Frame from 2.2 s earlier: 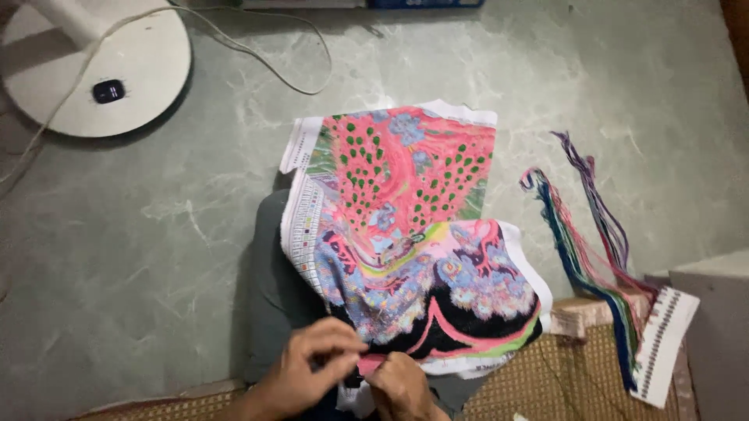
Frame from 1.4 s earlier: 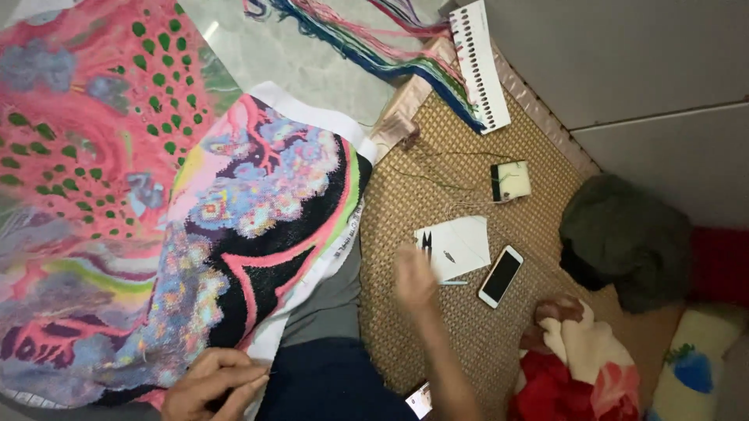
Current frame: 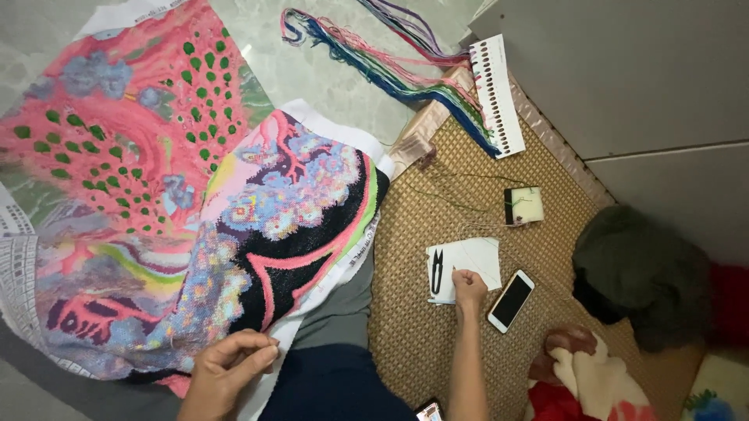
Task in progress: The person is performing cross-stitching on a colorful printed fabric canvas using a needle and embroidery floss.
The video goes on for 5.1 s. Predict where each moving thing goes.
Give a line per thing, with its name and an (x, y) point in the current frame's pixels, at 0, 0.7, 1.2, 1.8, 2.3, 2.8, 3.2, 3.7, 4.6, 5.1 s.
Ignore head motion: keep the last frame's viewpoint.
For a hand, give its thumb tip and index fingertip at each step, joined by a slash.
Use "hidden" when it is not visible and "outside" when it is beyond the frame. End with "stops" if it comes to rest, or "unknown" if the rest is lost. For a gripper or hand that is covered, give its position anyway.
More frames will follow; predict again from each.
small dark needle threader: (455, 270) (412, 336) (381, 336) (382, 337) (381, 337) (379, 337) (380, 337) (369, 334) (373, 335) (378, 329)
thin embroidery needle: (279, 346) (375, 337) (374, 336) (374, 343) (373, 343) (372, 341) (372, 341) (366, 337) (370, 342) (370, 334)
left hand: (270, 356)/(273, 348) (368, 341)/(372, 340) (367, 342)/(369, 339) (367, 351)/(368, 351) (369, 349)/(364, 350) (369, 349)/(362, 350) (368, 348)/(361, 348) (366, 344)/(361, 347) (365, 348)/(365, 351) (366, 340)/(363, 343)
right hand: (455, 274)/(458, 274) (425, 341)/(423, 336) (390, 344)/(391, 340) (391, 343)/(394, 345) (389, 343)/(392, 345) (387, 343)/(391, 346) (386, 344)/(390, 347) (371, 344)/(379, 344) (382, 339)/(384, 339) (384, 337)/(389, 338)

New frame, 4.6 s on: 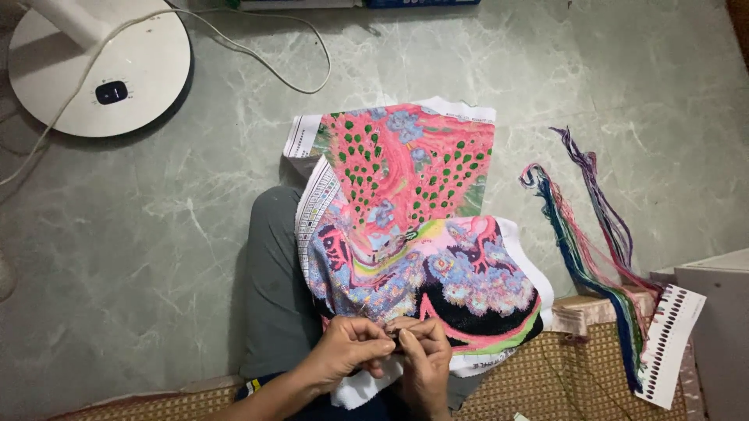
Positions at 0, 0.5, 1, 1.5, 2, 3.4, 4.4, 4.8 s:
small dark needle threader: (397, 332) (401, 327) (402, 327) (401, 326) (402, 326) (393, 323) (365, 324) (373, 325)
thin embroidery needle: (393, 339) (393, 331) (392, 331) (392, 328) (392, 328) (387, 322) (360, 325) (368, 326)
left hand: (389, 345)/(388, 348) (388, 337)/(385, 340) (388, 337)/(385, 340) (387, 337)/(385, 340) (387, 336)/(384, 341) (360, 327)/(349, 312) (345, 335)/(349, 317) (349, 322)/(346, 323)
right hand: (405, 337)/(407, 336) (408, 334)/(412, 336) (409, 335)/(413, 336) (408, 334)/(413, 337) (408, 335)/(415, 337) (400, 332)/(408, 335) (369, 333)/(369, 331) (379, 334)/(382, 336)

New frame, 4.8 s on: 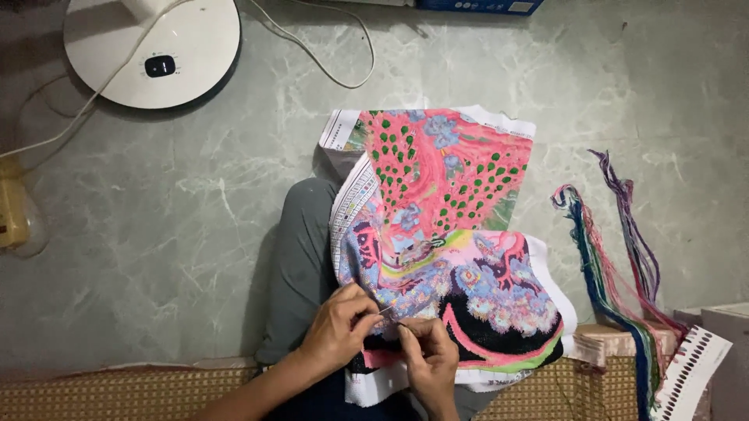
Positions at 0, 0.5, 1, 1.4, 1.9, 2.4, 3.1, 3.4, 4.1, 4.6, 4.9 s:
small dark needle threader: (398, 324) (390, 318) (398, 317) (400, 318) (403, 320) (407, 320) (406, 328) (403, 327) (404, 326) (399, 330) (381, 340)
pale pink floss strand: (386, 310) (389, 313) (394, 310) (393, 312) (397, 309) (401, 313) (400, 319) (396, 317) (393, 319) (386, 331) (386, 317)
left hand: (376, 318)/(373, 318) (379, 330)/(379, 331) (367, 328)/(384, 322) (392, 331)/(396, 316) (394, 326)/(397, 318) (393, 322)/(395, 320) (392, 329)/(395, 323) (392, 330)/(391, 330) (387, 332)/(379, 334) (371, 361)/(371, 363) (367, 332)/(365, 329)
right hand: (403, 333)/(406, 336) (394, 327)/(398, 328) (403, 327)/(409, 330) (404, 329)/(409, 332) (410, 332)/(412, 335) (412, 333)/(417, 337) (411, 342)/(416, 345) (408, 341)/(413, 344) (410, 337)/(415, 341) (406, 341)/(411, 344) (388, 351)/(394, 355)

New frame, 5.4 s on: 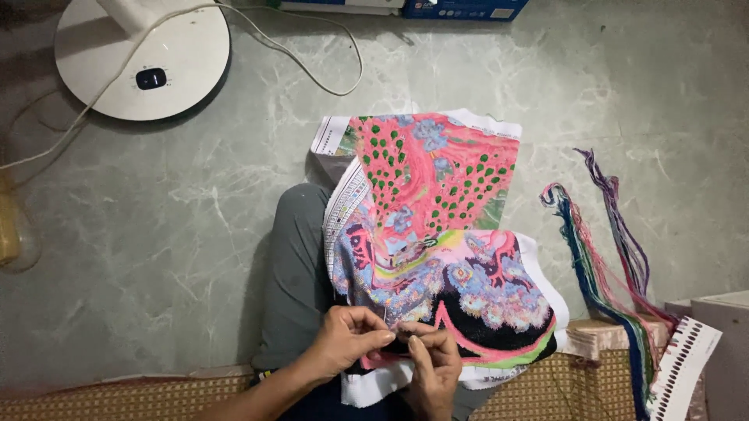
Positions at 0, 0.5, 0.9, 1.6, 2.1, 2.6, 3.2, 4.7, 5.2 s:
small dark needle threader: (406, 334) (402, 334) (403, 333) (400, 333) (398, 334) (386, 329) (381, 325) (398, 331) (399, 332)
left hand: (386, 339)/(385, 336) (391, 339)/(387, 338) (393, 339)/(387, 340) (393, 342)/(390, 342) (392, 344)/(388, 342) (366, 336)/(370, 329) (369, 335)/(372, 338) (390, 338)/(391, 332) (389, 334)/(388, 332)
right hand: (415, 346)/(419, 346) (407, 345)/(414, 347) (408, 343)/(415, 347) (406, 342)/(412, 347) (405, 345)/(410, 349) (392, 338)/(399, 342) (386, 335)/(393, 340) (406, 344)/(409, 347) (405, 344)/(410, 348)

